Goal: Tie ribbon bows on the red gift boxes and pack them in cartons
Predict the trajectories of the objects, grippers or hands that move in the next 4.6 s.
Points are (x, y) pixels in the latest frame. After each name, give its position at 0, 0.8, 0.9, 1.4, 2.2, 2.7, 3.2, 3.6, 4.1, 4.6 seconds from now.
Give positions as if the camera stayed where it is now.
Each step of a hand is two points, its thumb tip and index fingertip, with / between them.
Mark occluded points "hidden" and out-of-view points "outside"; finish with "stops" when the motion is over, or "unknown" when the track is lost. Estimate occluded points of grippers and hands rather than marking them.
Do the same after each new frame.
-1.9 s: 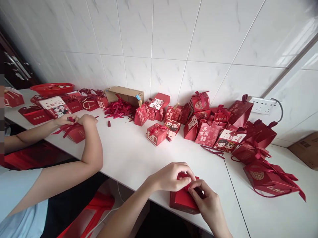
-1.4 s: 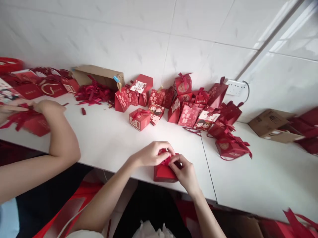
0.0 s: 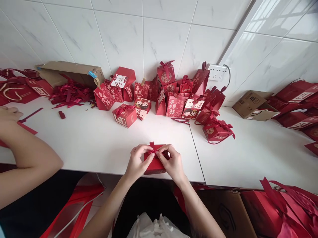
red gift box with ribbon bow: (155, 161) (154, 160) (155, 159) (157, 160) (156, 160) (159, 162) (159, 160) stops
red gift box with white label and bow: outside outside outside outside (143, 135) (157, 119) (160, 120) stops
left hand: (152, 153)/(152, 151) (152, 150)/(152, 150) (152, 151)/(152, 150) (151, 154)/(152, 155) (149, 153)/(146, 159) (152, 155)/(148, 162) (153, 155)/(150, 161) (154, 156)/(149, 161) (152, 157)/(146, 162) (149, 154)/(145, 157)
right hand: (158, 151)/(158, 154) (159, 156)/(158, 156) (159, 155)/(158, 156) (165, 153)/(162, 156) (145, 142)/(150, 128) (154, 118)/(161, 109) (169, 160)/(176, 172) (166, 157)/(171, 162) (172, 157)/(176, 161) (176, 149)/(176, 149)

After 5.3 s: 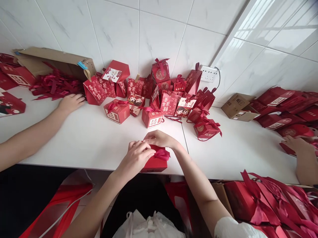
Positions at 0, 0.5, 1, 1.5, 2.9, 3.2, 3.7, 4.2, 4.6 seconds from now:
left hand: (151, 152)/(155, 155) (153, 153)/(153, 156) (153, 153)/(155, 153) (152, 152)/(154, 149) (146, 155)/(137, 160) (145, 157)/(143, 156) (154, 155)/(155, 158) stops
right hand: (143, 141)/(144, 144) (147, 134)/(148, 138) (164, 143)/(165, 147) (170, 146)/(172, 155) (170, 138)/(170, 142) (145, 148)/(144, 146) (148, 144)/(149, 145) (148, 137)/(150, 139) (171, 159)/(175, 169)

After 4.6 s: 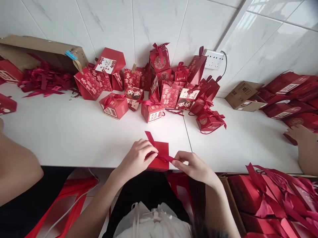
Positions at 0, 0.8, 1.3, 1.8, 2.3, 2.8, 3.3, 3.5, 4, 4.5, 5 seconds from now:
left hand: (156, 153)/(157, 155) (156, 152)/(160, 148) (145, 151)/(138, 158) (143, 150)/(137, 159) (134, 142)/(140, 141) (130, 151)/(135, 148) (152, 154)/(154, 138) (145, 146)/(144, 139) (148, 165)/(143, 177) (150, 185)/(151, 190) (151, 145)/(147, 146)
right hand: (173, 156)/(178, 166) (174, 136)/(174, 146) (164, 154)/(173, 164) (167, 151)/(173, 160) (168, 166)/(178, 160) (179, 154)/(177, 149) (169, 183)/(167, 143) (183, 174)/(175, 139) (162, 174)/(166, 140) (159, 176)/(167, 140) (165, 171)/(182, 138)

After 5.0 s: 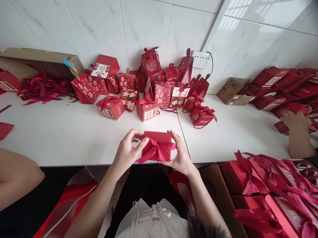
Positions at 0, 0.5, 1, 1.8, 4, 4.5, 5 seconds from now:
red gift box with ribbon bow: (157, 147) (178, 149) (257, 172) hidden hidden hidden hidden
red gift box with bow, label and cord: (111, 108) (111, 108) (111, 108) hidden (107, 108) (132, 144) (136, 143)
left hand: (144, 137)/(141, 140) (183, 171)/(182, 178) (190, 151)/(187, 152) (218, 189)/(228, 190) (113, 111)/(93, 104) (132, 157)/(117, 135) (137, 158)/(125, 138)
right hand: (159, 161)/(172, 129) (173, 165)/(202, 133) (284, 210)/(312, 182) unknown

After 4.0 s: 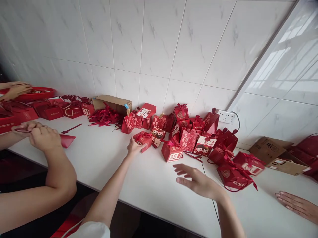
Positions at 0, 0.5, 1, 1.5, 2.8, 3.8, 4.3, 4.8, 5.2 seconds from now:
red gift box with white label and bow: (172, 151) (172, 151) (170, 148) (166, 154) (141, 132) hidden hidden hidden hidden
red gift box with bow, label and cord: (143, 140) (161, 183) (162, 183) (126, 155) (146, 155) (140, 132) (143, 134) stops
red gift box with gold emblem and cord: (235, 177) (235, 177) (235, 177) (235, 177) (235, 177) (235, 177) (224, 173) (184, 192) (184, 194)
left hand: (145, 143)/(133, 134) (154, 200)/(146, 168) (158, 204)/(151, 173) (135, 170)/(111, 156) (138, 168)/(139, 150) (139, 144)/(127, 136) (144, 167)/(140, 160) (171, 180)/(168, 178) (176, 184)/(171, 189)
right hand: (177, 178)/(174, 170) (185, 167)/(186, 165) (169, 154)/(177, 143) (169, 162)/(176, 147) (152, 165)/(148, 145) (221, 180)/(229, 176) (218, 178)/(246, 180) (213, 195)/(204, 197) (194, 200)/(196, 215)

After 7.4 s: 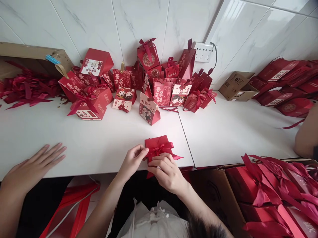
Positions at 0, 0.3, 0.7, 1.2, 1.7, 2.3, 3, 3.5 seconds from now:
red gift box with gold emblem and cord: (158, 149) (159, 152) (160, 155) (160, 154) (160, 153) (161, 156) (161, 156) (186, 162)
left hand: (149, 148)/(143, 156) (147, 146)/(143, 155) (149, 148)/(144, 154) (145, 142)/(141, 152) (153, 145)/(147, 153) (149, 153)/(145, 162) (148, 153)/(145, 161) (187, 186)/(187, 191)
right hand: (153, 167)/(146, 168) (160, 175)/(154, 176) (179, 189)/(171, 180) (173, 147)/(175, 156) (158, 170)/(154, 170) unknown

